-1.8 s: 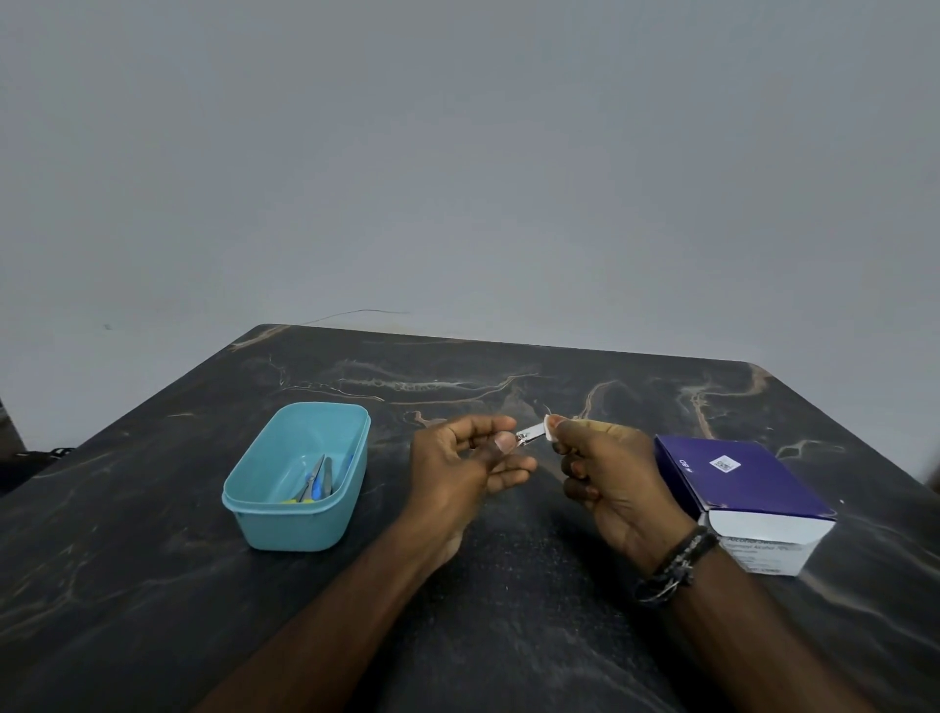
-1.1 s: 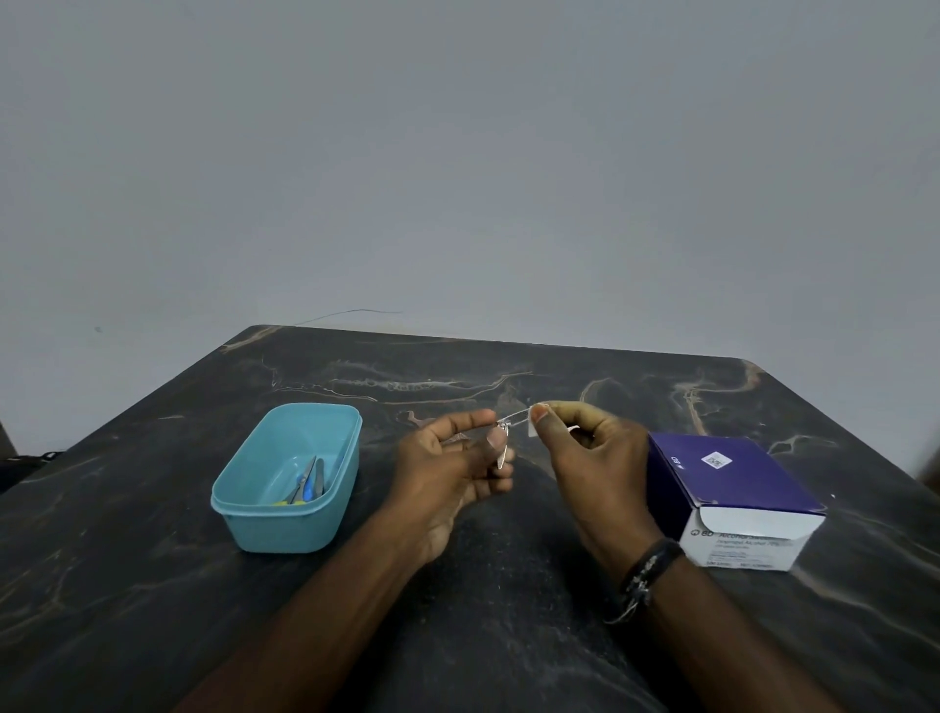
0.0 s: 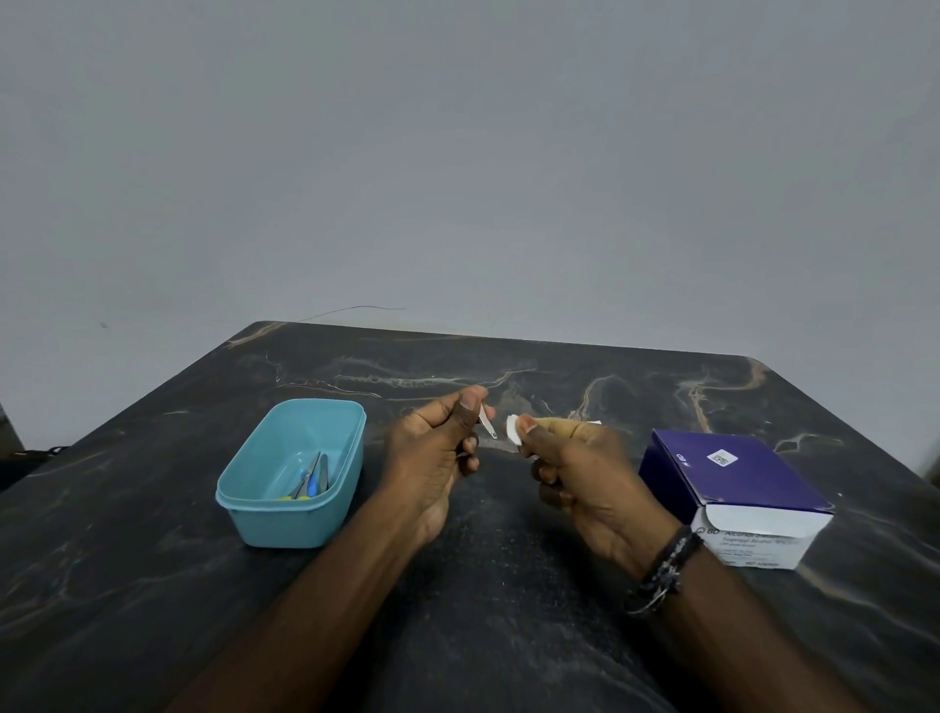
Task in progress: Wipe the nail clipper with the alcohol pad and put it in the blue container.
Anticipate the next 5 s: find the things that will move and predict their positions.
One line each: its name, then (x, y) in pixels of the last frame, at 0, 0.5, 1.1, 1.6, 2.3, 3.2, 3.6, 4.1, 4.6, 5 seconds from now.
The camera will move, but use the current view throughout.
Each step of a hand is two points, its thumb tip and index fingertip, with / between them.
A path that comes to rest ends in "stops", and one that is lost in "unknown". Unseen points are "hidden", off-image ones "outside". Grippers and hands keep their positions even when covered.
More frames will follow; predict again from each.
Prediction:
silver nail clipper: (486, 422) (491, 432) (493, 430) (491, 428) (494, 428) (502, 445) (530, 412) (528, 411) (529, 419) (517, 426)
small white alcohol pad: (514, 429) (501, 440) (491, 453) (488, 454) (491, 452) (504, 440) (529, 419) (529, 410) (539, 412) (529, 415)
left hand: (483, 397)/(490, 393) (494, 403)/(506, 404) (492, 401)/(512, 417) (486, 397)/(507, 415) (489, 399)/(510, 414) (503, 405)/(520, 416) (529, 445)/(520, 439) (524, 438)/(516, 425) (520, 434)/(526, 437) (506, 435)/(519, 441)
right hand: (517, 420)/(509, 441) (504, 426)/(495, 452) (490, 442)/(484, 466) (485, 445)/(483, 465) (487, 444)/(482, 464) (500, 427)/(491, 451) (530, 408)/(517, 429) (541, 401)/(526, 414) (544, 400)/(536, 416) (531, 408)/(540, 425)

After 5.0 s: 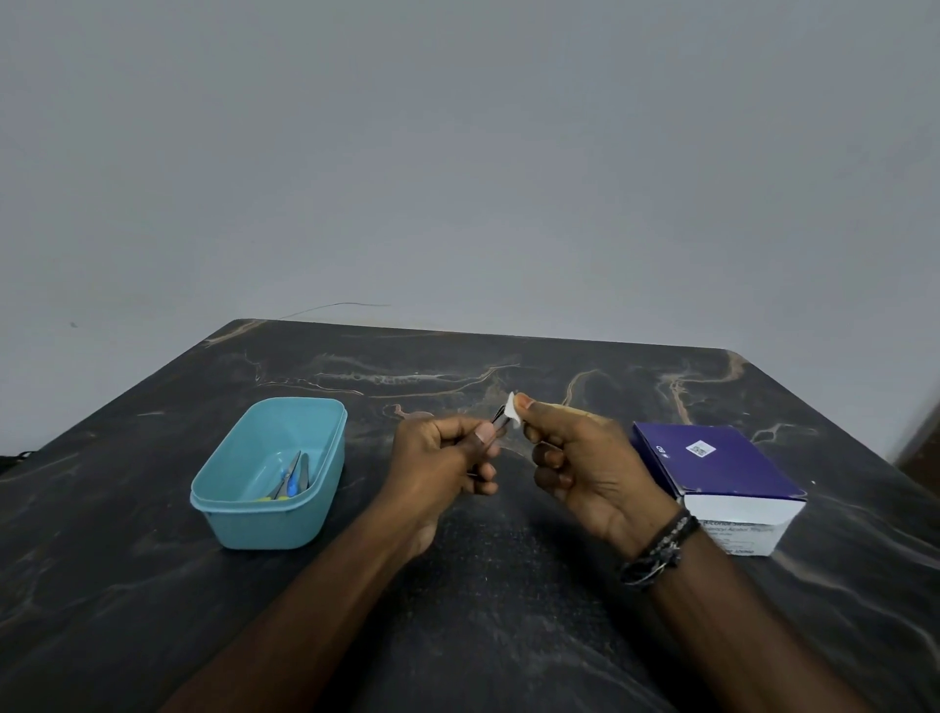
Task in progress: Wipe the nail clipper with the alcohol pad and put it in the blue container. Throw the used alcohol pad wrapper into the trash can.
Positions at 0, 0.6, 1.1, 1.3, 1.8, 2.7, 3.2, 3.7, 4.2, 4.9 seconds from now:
silver nail clipper: (499, 420) (501, 408) (499, 402) (484, 383) (280, 435) (271, 464) (267, 481) stops
small white alcohol pad: (511, 410) (511, 411) (515, 411) (510, 411) (511, 404) (484, 445) (486, 462) (489, 478) (501, 452) (502, 444)
white printed alcohol pad wrapper: (569, 426) (569, 426) (569, 426) (569, 426) (569, 426) (569, 426) (574, 428) (580, 400) (467, 398) (502, 424)
left hand: (489, 431)/(501, 436) (495, 410)/(500, 432) (484, 413)/(495, 420) (472, 390)/(489, 396) (264, 432)/(258, 444) (447, 351)/(441, 341) (599, 423)/(573, 406) (587, 419)/(564, 407) (479, 406)/(473, 387) (504, 430)/(499, 419)
right hand: (513, 403)/(522, 419) (518, 399)/(518, 404) (523, 395)/(522, 406) (518, 399)/(516, 408) (518, 393)/(516, 403) (486, 429)/(491, 447) (477, 460)/(477, 483) (486, 464)/(499, 470) (505, 441)/(506, 453) (508, 427)/(515, 424)

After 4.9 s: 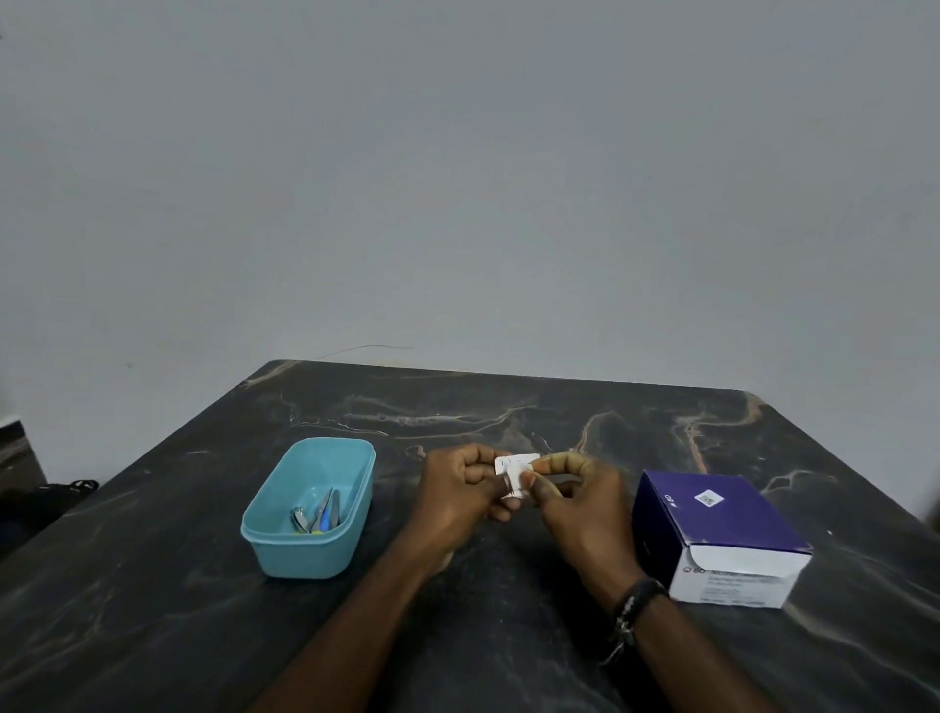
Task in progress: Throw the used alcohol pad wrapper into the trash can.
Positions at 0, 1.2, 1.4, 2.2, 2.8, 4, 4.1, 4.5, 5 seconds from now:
white printed alcohol pad wrapper: (517, 470) (518, 465) (524, 467) (514, 471) (519, 469) (521, 470) (518, 472) (516, 464) (536, 469)
left hand: (518, 476)/(514, 465) (514, 470)/(522, 463) (516, 472)/(526, 466) (505, 463)/(496, 433) (516, 467)/(523, 478) (512, 473)/(517, 473) (511, 473)/(517, 473) (508, 474)/(512, 474) (533, 496)/(535, 498)
right hand: (522, 473)/(529, 470) (532, 476)/(526, 471) (536, 474)/(528, 472) (516, 480)/(514, 470) (528, 468)/(520, 460) (522, 479)/(529, 461) (518, 482)/(522, 472) (523, 472)/(520, 468) (546, 492)/(547, 495)

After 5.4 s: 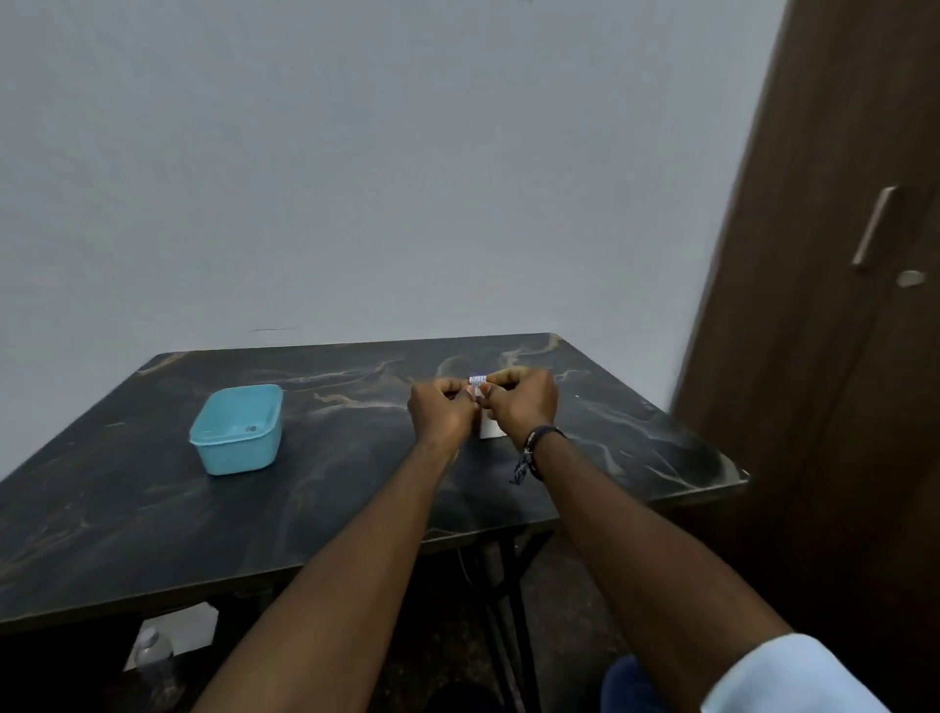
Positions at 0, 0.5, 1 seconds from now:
white printed alcohol pad wrapper: (477, 384) (770, 430) (819, 560)
left hand: (470, 395)/(477, 393) (750, 438)/(769, 442) (810, 564)/(822, 572)
right hand: (481, 390)/(482, 390) (774, 436)/(775, 434) (820, 566)/(822, 567)

